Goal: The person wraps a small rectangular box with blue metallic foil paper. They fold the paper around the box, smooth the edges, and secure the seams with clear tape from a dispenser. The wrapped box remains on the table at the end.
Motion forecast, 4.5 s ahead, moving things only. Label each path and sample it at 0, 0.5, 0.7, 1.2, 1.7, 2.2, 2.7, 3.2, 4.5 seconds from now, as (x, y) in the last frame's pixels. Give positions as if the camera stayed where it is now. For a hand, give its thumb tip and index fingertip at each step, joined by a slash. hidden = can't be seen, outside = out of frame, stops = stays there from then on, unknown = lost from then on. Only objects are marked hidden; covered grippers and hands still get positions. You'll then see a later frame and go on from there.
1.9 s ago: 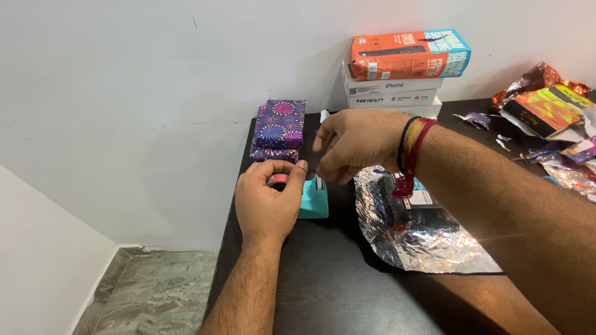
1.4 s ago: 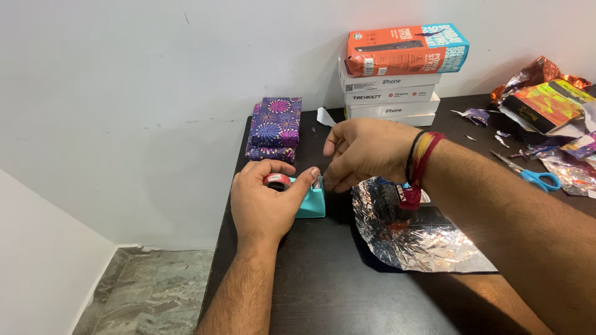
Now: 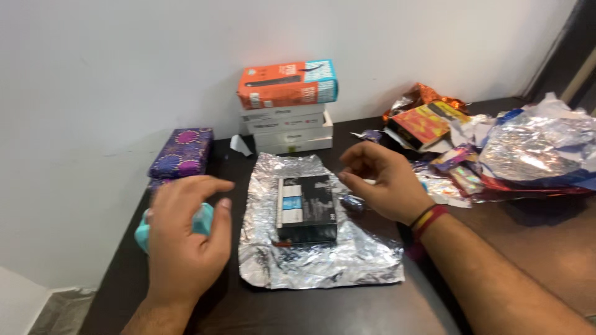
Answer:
small black box: (306, 208) (304, 204) (304, 203) (307, 191) (300, 182) (303, 189) (300, 194) (300, 195) (305, 194)
blue and silver foil wrapping sheet: (312, 248) (313, 245) (313, 245) (316, 236) (318, 227) (315, 234) (316, 240) (318, 241) (320, 238)
left hand: (224, 205)/(226, 191) (262, 190)/(256, 162) (266, 181)/(257, 155) (266, 206)/(254, 153) (263, 194)/(244, 156) (260, 194)/(248, 160) (266, 186)/(248, 154) (275, 173)/(271, 154) (288, 210)/(287, 157)
right hand: (343, 179)/(346, 164) (339, 236)/(326, 157) (333, 232)/(323, 149) (324, 222)/(320, 140) (306, 208)/(295, 118) (301, 219)/(293, 128) (298, 223)/(294, 121) (298, 225)/(297, 122) (302, 224)/(301, 122)

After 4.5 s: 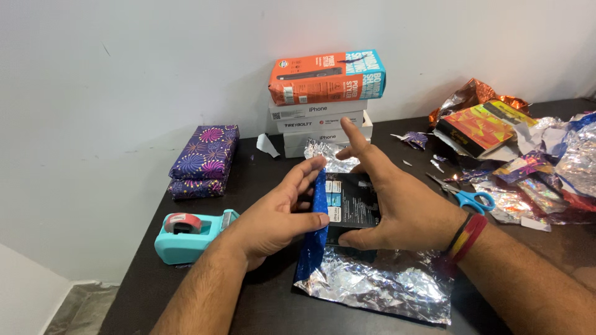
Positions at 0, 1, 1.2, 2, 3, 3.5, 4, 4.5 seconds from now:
small black box: (352, 206) (356, 212) (357, 214) (359, 212) (364, 205) (363, 199) stops
blue and silver foil wrapping sheet: (365, 257) (368, 254) (370, 255) (372, 261) (385, 251) (384, 239) stops
left hand: (328, 222)/(322, 159) (332, 224)/(325, 161) (334, 224)/(322, 161) (334, 228)/(327, 169) (338, 222)/(329, 173) (305, 192)/(299, 157) (140, 198)/(157, 208) (161, 194)/(189, 201)
right hand: (344, 240)/(346, 117) (326, 178)/(317, 131) (318, 192)/(310, 136) (343, 203)/(354, 152) (373, 193)/(369, 164) (381, 157)/(389, 130) (325, 163)/(325, 151) (210, 205)/(210, 204)

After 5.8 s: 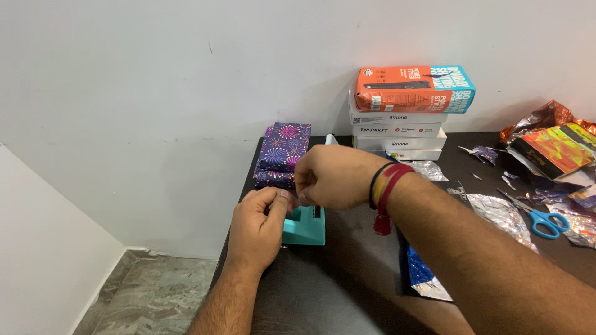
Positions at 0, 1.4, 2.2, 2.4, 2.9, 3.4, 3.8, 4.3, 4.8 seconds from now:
blue and silver foil wrapping sheet: (461, 233) (461, 233) (461, 233) (461, 233) (475, 260) (470, 261) (469, 259) (463, 260) (470, 261)
piece of clear tape: (295, 197) (326, 220) (452, 177) (449, 182) (447, 182) (418, 185) (408, 189) (403, 190) (412, 173)
left hand: (286, 192)/(292, 209) (316, 209)/(296, 214) (393, 183)/(390, 176) (418, 183)/(414, 181) (415, 175)/(411, 186) (412, 200)/(409, 189) (413, 201)/(409, 189) (413, 203)/(406, 189) (406, 173)/(413, 171)
right hand: (304, 198)/(309, 199) (326, 218)/(332, 196) (466, 178)/(464, 152) (461, 191)/(461, 153) (461, 190)/(451, 151) (419, 170)/(407, 151) (411, 188)/(406, 154) (404, 191)/(395, 153) (418, 164)/(403, 133)

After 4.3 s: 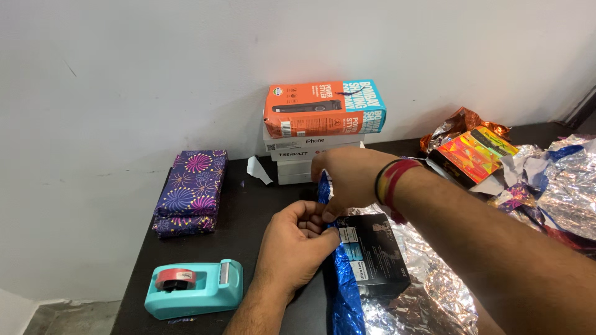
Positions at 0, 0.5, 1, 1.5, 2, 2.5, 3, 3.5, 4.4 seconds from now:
small black box: (372, 254) (372, 254) (372, 254) (372, 254) (372, 254) (372, 254) (372, 254) (372, 254) (386, 259)
blue and silver foil wrapping sheet: (386, 300) (393, 299) (393, 299) (393, 299) (391, 299) (392, 301) (393, 302) (397, 305) (411, 310)
piece of clear tape: (327, 220) (331, 203) (337, 200) (338, 198) (337, 211) (336, 213) (336, 218) (344, 218) hidden
left hand: (336, 236)/(332, 217) (325, 205)/(333, 201) (332, 201)/(335, 205) (330, 202)/(338, 200) (333, 215)/(333, 210) (331, 214)/(332, 212) (337, 218)/(334, 206) (338, 223)/(341, 219) (339, 218)/(343, 210)
right hand: (327, 222)/(318, 177) (336, 195)/(320, 158) (353, 188)/(360, 160) (343, 197)/(342, 203) (348, 201)/(341, 213) (338, 212)/(343, 214) (339, 217)/(352, 204) (344, 220)/(352, 218) (391, 231)/(396, 214)

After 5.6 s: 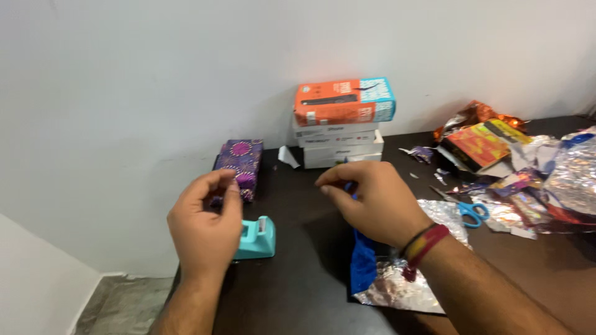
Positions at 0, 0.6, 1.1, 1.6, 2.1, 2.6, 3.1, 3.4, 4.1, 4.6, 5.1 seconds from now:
blue and silver foil wrapping sheet: (400, 265) (400, 265) (400, 265) (400, 265) (400, 265) (400, 265) (400, 265) (400, 265) (400, 282) (399, 273) (373, 274)
piece of clear tape: hidden hidden hidden (240, 214) (254, 217) (260, 221) (264, 230) (302, 187) (389, 209) (393, 215) (366, 247)
left hand: (233, 185)/(232, 174) (222, 205)/(227, 200) (223, 206)/(228, 200) (226, 206)/(230, 197) (239, 210)/(237, 209) (252, 217)/(241, 212) (252, 218)/(241, 213) (238, 213)/(235, 208) (354, 244)/(356, 236) (355, 249)/(355, 234) (357, 249)/(355, 236)
right hand: (326, 190)/(321, 182) (256, 207)/(245, 210) (249, 220)/(253, 224) (253, 214)/(263, 214) (259, 213)/(266, 193) (259, 219)/(269, 196) (257, 233)/(271, 206) (317, 187)/(314, 161) (401, 217)/(406, 180) (399, 215)/(406, 184) (371, 256)/(375, 199)

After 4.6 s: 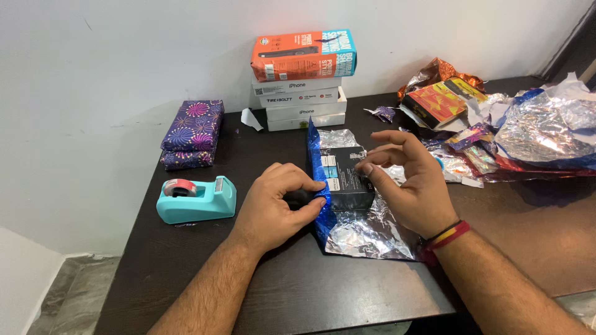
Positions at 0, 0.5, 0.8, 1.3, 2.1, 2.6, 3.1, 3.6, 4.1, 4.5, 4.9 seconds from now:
blue and silver foil wrapping sheet: (356, 214) (333, 218) (326, 221) (326, 223) (329, 216) (329, 216) (332, 214) (333, 211) (333, 211) (328, 209) (327, 209)
piece of clear tape: (359, 170) (329, 198) (325, 202) (324, 191) (346, 167) (323, 188) (334, 196) (342, 192) (335, 191) stops
left hand: (322, 204)/(322, 190) (323, 204)/(322, 193) (320, 208)/(321, 194) (308, 192)/(310, 172) (311, 183)/(312, 182) (310, 184)/(316, 180) (326, 203)/(330, 195) (328, 202)/(333, 185) (325, 193)/(329, 187) stops
right hand: (365, 170)/(372, 138) (336, 208)/(337, 149) (331, 208)/(325, 150) (332, 192)/(334, 135) (347, 170)/(353, 140) (333, 193)/(334, 186) (343, 202)/(345, 197) (348, 199)/(352, 193) (346, 197)/(351, 193) (341, 197)/(347, 192) (338, 194)/(348, 193)

